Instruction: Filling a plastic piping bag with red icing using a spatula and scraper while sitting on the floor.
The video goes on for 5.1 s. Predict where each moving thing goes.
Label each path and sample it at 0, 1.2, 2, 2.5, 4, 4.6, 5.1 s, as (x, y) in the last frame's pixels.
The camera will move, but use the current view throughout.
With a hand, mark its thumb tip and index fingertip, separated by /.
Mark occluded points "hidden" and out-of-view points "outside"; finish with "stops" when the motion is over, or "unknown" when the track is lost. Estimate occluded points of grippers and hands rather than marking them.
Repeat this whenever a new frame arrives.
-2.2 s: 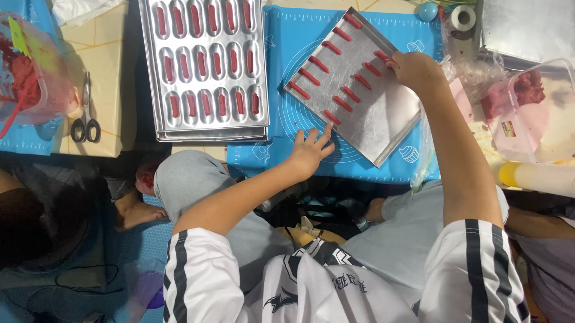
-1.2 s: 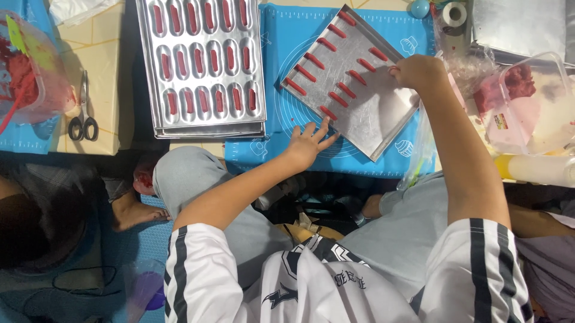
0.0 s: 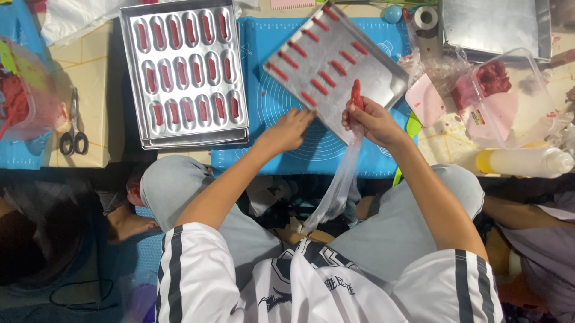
clear piping bag with red icing: (352, 148) (363, 146) (360, 143) (364, 141) (369, 159) stops
right hand: (351, 106)/(347, 104) (373, 85)/(365, 108) (364, 87)/(352, 103) (357, 95)/(350, 105) (331, 119)/(346, 122) (332, 122)/(344, 122) (334, 123)/(348, 127)

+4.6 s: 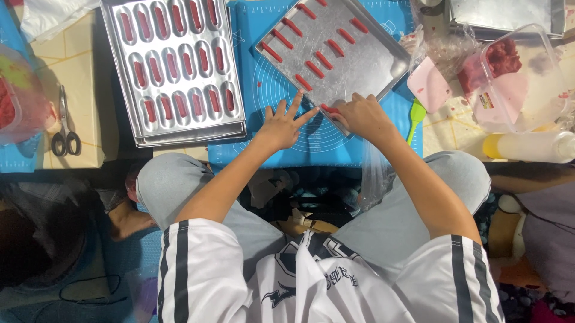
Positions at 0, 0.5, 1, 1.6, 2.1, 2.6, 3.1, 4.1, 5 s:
clear piping bag with red icing: (370, 151) (371, 151) (372, 151) (374, 153) (380, 151) (380, 141) stops
right hand: (331, 113)/(343, 112) (333, 114)/(348, 117) (336, 117)/(348, 121) (336, 120)/(350, 125) (350, 120)/(359, 127) (355, 109)/(364, 94) (367, 96)/(376, 90) (376, 89)/(373, 91) (347, 91)/(358, 93)

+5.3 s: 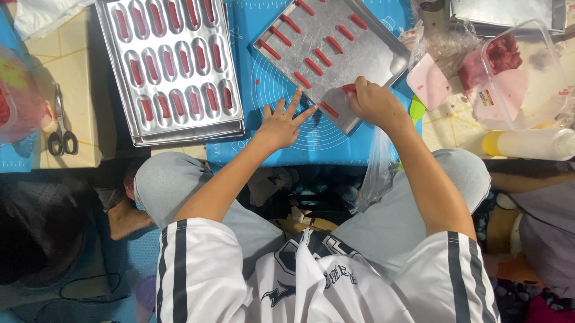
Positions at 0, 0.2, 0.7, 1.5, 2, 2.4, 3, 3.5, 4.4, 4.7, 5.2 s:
clear piping bag with red icing: (377, 140) (377, 143) (376, 144) (377, 146) (377, 145) (378, 147) (381, 149) (382, 149) (383, 148) (383, 148) (387, 148)
right hand: (349, 90)/(361, 91) (342, 96)/(358, 95) (339, 95)/(355, 97) (339, 96)/(354, 100) (339, 97)/(353, 100) (339, 98)/(355, 102) (342, 101)/(356, 106) (346, 100)/(355, 101) (347, 102)/(351, 103) (350, 105)/(353, 105) (356, 105)/(362, 106)

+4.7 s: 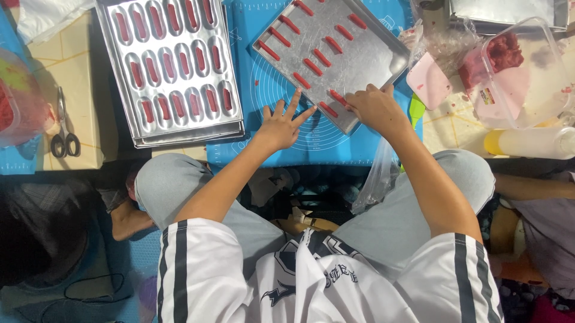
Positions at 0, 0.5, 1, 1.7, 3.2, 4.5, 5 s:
clear piping bag with red icing: (383, 148) (387, 148) (391, 140) (346, 149) (337, 104) (379, 94) (394, 92)
left hand: (295, 127)/(313, 105) (295, 127)/(313, 106) (296, 128)/(315, 107) (285, 119)/(298, 106) (294, 100)/(337, 107) (357, 75)/(367, 75) (377, 79)/(378, 76)
right hand: (349, 105)/(352, 106) (355, 106)/(361, 106) (386, 98)/(391, 87) (362, 98)/(366, 86) (345, 124)/(354, 95) (403, 113)/(403, 101) (415, 89)/(413, 96)

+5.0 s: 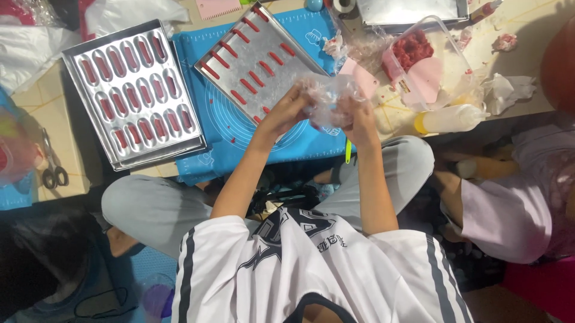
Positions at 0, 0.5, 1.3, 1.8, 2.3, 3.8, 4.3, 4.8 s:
clear piping bag with red icing: (331, 99) (327, 103) (315, 110) (301, 155) (306, 160) (309, 151) stops
pink plastic scraper: (359, 77) (359, 77) (359, 77) (359, 77) (357, 81) (420, 55) (413, 66) (406, 70)
left hand: (311, 91)/(312, 88) (315, 113)/(301, 92) (299, 112)/(299, 98) (280, 156)/(279, 145) (289, 158)/(288, 150) stops
right hand: (350, 93)/(349, 100) (339, 99)/(340, 93) (329, 103)/(329, 100) (351, 97)/(365, 80) (367, 88)/(366, 78) (432, 56)/(438, 48) (416, 55)/(419, 55) (413, 61)/(412, 62)

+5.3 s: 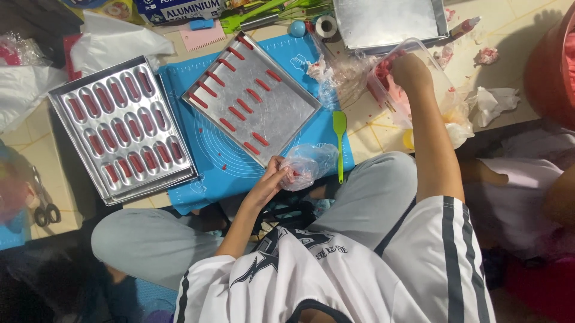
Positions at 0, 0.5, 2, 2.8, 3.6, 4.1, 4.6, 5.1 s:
clear piping bag with red icing: (306, 167) (312, 165) (364, 114) (357, 108) (354, 108) (360, 107) (359, 108) (357, 111)
pink plastic scraper: (393, 83) (402, 81) (402, 87) (392, 90) (393, 68) (403, 87) (397, 84) (393, 90)
left hand: (286, 170)/(287, 163) (294, 168)/(294, 158) (373, 86)/(381, 85) (369, 85)/(378, 67) (366, 83)/(376, 69) (373, 83)/(379, 68) (372, 86)/(373, 80) (374, 90)/(371, 84)
right hand: (399, 74)/(402, 72) (410, 74)/(409, 63) (408, 79)/(391, 68) (381, 77)/(380, 69) (409, 68)/(408, 64) (409, 83)/(418, 78) (400, 68)/(409, 67) (399, 73)/(406, 74)

